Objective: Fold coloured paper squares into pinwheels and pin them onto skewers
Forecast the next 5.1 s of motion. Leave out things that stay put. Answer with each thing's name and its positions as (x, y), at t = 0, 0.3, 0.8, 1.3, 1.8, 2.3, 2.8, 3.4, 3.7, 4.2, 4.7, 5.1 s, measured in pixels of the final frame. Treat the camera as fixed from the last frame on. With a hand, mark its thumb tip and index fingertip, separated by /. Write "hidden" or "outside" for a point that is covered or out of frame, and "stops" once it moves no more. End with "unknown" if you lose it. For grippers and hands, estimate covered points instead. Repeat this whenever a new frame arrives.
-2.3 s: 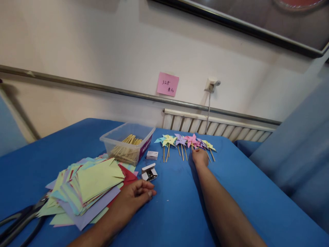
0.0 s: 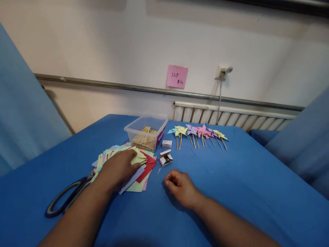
pale yellow slit paper square: (135, 154) (136, 154) (136, 153) (135, 143) (171, 168) (168, 170) (168, 170) (170, 169) (173, 170) (172, 170) (172, 170) (168, 175)
left hand: (140, 163)/(137, 159) (136, 157)/(135, 163) (136, 154)/(134, 160) (131, 144)/(131, 141) (167, 164)/(164, 158) (166, 160)/(161, 163) (166, 162)/(162, 166) (167, 162)/(160, 169) (170, 166)/(166, 173) (171, 169)/(171, 167) (171, 169)/(170, 167) (166, 163)/(162, 165)
right hand: (167, 182)/(165, 185) (167, 183)/(165, 186) (167, 183)/(165, 186) (165, 183)/(165, 185) (180, 163)/(174, 170) (173, 166)/(173, 169) (173, 166)/(174, 173) (178, 164)/(171, 169) (171, 172)/(168, 165) (171, 171)/(166, 168) (171, 172)/(167, 167) (169, 176)/(170, 173)

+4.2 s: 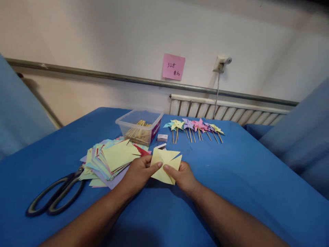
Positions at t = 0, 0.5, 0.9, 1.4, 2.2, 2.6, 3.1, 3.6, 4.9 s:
pale yellow slit paper square: (165, 165) (166, 165) (161, 170) (167, 161) (161, 160) (154, 155) (158, 161) (159, 161) (167, 164)
left hand: (165, 164)/(165, 162) (165, 163)/(164, 162) (160, 158)/(155, 160) (162, 161)/(153, 169) (162, 159)/(166, 158) (157, 155)/(159, 152) (163, 162)/(164, 161) (163, 163)/(165, 166) (167, 167)/(167, 169)
right hand: (164, 166)/(160, 163) (165, 167)/(161, 162) (163, 171)/(164, 168) (179, 153)/(173, 155) (166, 163)/(168, 170) (168, 171)/(169, 155) (166, 169)/(166, 172) (165, 169)/(167, 174) (168, 163)/(171, 158)

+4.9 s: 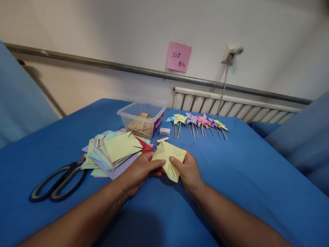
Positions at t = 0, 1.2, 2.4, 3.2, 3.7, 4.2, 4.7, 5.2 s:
pale yellow slit paper square: (169, 158) (166, 155) (165, 154) (164, 155) (166, 167) (170, 157) (169, 158) (159, 150)
left hand: (168, 161)/(168, 163) (166, 156)/(168, 151) (167, 158)/(168, 154) (166, 158)/(166, 159) (168, 169)/(170, 171) (170, 161)/(171, 158) (169, 159)/(171, 157) (157, 150)/(158, 147)
right hand: (169, 156)/(173, 151) (172, 156)/(175, 150) (168, 159)/(172, 164) (168, 159)/(171, 162) (164, 169)/(161, 162) (169, 156)/(169, 151) (168, 158)/(167, 153) (169, 164)/(171, 153)

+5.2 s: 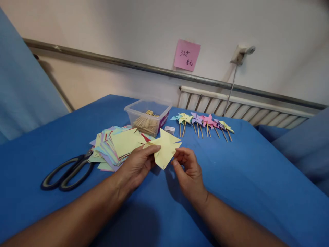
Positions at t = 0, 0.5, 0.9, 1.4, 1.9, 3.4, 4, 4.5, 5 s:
pale yellow slit paper square: (164, 148) (168, 151) (170, 153) (170, 154) (169, 155) (175, 155) (169, 153) (166, 151) (169, 153)
left hand: (163, 147)/(163, 144) (168, 152)/(169, 150) (171, 156)/(170, 157) (172, 157)/(172, 156) (170, 157)/(170, 156) (175, 158)/(177, 156) (170, 154)/(173, 150) (167, 151)/(169, 151) (171, 156)/(173, 153)
right hand: (174, 162)/(176, 151) (170, 161)/(172, 164) (172, 158)/(175, 163) (172, 157)/(175, 164) (171, 159)/(174, 163) (178, 153)/(184, 149) (179, 154)/(183, 144) (172, 161)/(172, 162) (173, 159)/(175, 163)

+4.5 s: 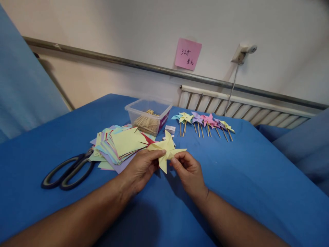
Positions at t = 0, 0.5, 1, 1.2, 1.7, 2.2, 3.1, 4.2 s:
pale yellow slit paper square: (167, 150) (169, 152) (170, 154) (170, 154) (169, 154) (172, 158) (159, 142) (159, 143)
left hand: (168, 151)/(169, 150) (172, 155)/(174, 153) (173, 157)/(174, 154) (173, 157)/(174, 153) (171, 156)/(174, 154) (176, 162)/(174, 161) (159, 142)/(156, 147) (159, 144)/(155, 149)
right hand: (173, 160)/(172, 161) (174, 158)/(176, 163) (174, 158)/(176, 163) (174, 158)/(176, 163) (186, 148)/(183, 148) (172, 157)/(171, 154) (173, 146)/(167, 144) (169, 142)/(170, 143)

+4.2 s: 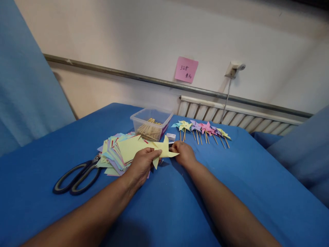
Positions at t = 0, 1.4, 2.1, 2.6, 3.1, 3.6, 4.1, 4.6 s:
pale yellow slit paper square: (163, 150) (169, 155) (171, 157) (173, 158) stops
small metal pin: hidden (187, 163) (181, 164) (175, 164) stops
left hand: (163, 151)/(159, 156) (171, 157)/(166, 161) (173, 158)/(167, 162) (174, 161)/(169, 164) (176, 163)/(171, 165) (176, 163)/(171, 164) (175, 163)/(172, 163) (175, 164)/(174, 162)
right hand: (171, 149)/(172, 151) (190, 159)/(189, 160) (190, 164)/(189, 165) (178, 166)/(177, 167) stops

